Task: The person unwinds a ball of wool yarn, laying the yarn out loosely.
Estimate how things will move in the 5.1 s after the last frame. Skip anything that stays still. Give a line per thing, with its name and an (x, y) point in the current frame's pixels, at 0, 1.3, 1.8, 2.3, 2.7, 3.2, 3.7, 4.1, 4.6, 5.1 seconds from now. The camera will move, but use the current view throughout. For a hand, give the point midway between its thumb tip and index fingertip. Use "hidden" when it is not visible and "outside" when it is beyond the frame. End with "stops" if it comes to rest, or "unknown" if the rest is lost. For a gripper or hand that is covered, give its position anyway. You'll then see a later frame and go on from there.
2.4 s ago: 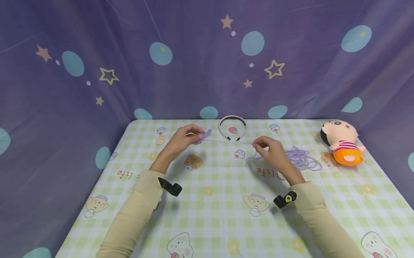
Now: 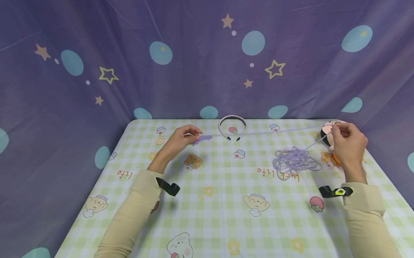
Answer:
right hand: (331, 125) (302, 151) (297, 141) (257, 137) (229, 141) (214, 150) (231, 138) (243, 135) (256, 127) (280, 124)

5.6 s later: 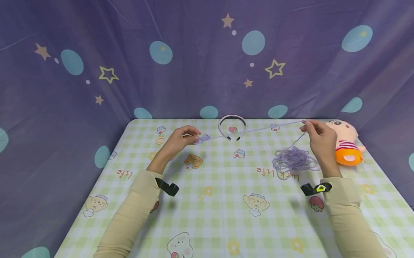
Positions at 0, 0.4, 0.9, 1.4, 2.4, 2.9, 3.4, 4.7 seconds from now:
right hand: (301, 121) (312, 120) (331, 120) (320, 130) (283, 136) (239, 145) (215, 154) (269, 121)

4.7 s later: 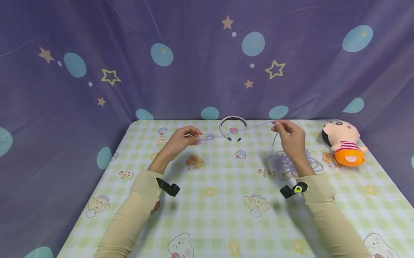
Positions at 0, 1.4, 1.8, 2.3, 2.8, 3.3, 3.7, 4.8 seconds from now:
left hand: (196, 136) (197, 140) (196, 138) (190, 135) (192, 131) (196, 131) (197, 131) (190, 126)
right hand: (270, 122) (315, 112) (327, 113) (331, 118) (308, 142) (294, 137) (254, 139) (239, 148)

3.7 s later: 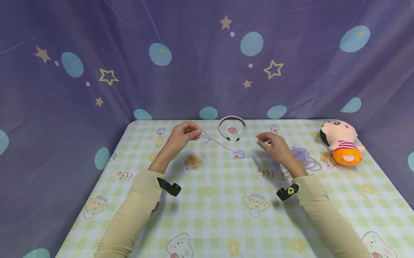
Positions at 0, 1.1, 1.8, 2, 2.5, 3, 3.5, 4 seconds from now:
purple wool yarn: (207, 138) (213, 136) (222, 138) (224, 137) (228, 136) (237, 138) (242, 146) (239, 152)
left hand: (196, 131) (189, 126) (188, 125) (186, 124) (187, 125) (191, 131) (197, 144) (192, 152)
right hand: (253, 139) (238, 148) (252, 150) (256, 150) (264, 148) (276, 144) (283, 148) (277, 154)

